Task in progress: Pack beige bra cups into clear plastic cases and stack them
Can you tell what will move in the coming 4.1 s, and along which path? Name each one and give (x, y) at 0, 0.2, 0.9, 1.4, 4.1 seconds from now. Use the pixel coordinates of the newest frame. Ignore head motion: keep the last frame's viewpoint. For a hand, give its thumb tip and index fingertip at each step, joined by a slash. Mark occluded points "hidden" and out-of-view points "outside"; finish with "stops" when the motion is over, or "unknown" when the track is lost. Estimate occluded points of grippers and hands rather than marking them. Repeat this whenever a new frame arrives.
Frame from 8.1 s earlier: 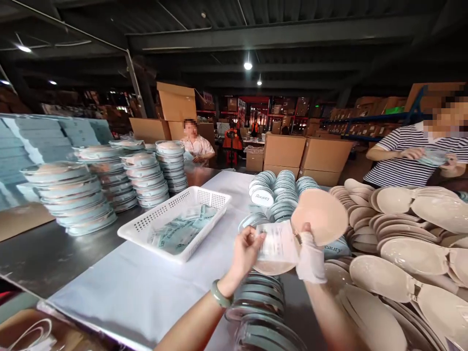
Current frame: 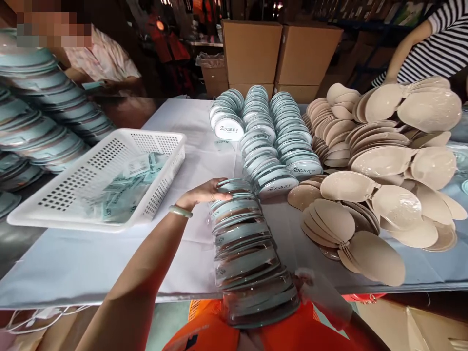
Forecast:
clear plastic case with insert: (235, 185) (234, 187) (227, 179) (227, 179) hidden
stack of packed plastic cases: (247, 253) (249, 257) (244, 241) (245, 235) hidden
left hand: (233, 197)/(236, 189) (235, 200)/(238, 190) (245, 280)/(238, 219) (256, 297)/(250, 245) (278, 226)/(277, 187)
right hand: (289, 288)/(294, 293) (297, 291)/(307, 299) (278, 277)/(296, 280) (231, 304)/(237, 290) (281, 132)/(285, 126)

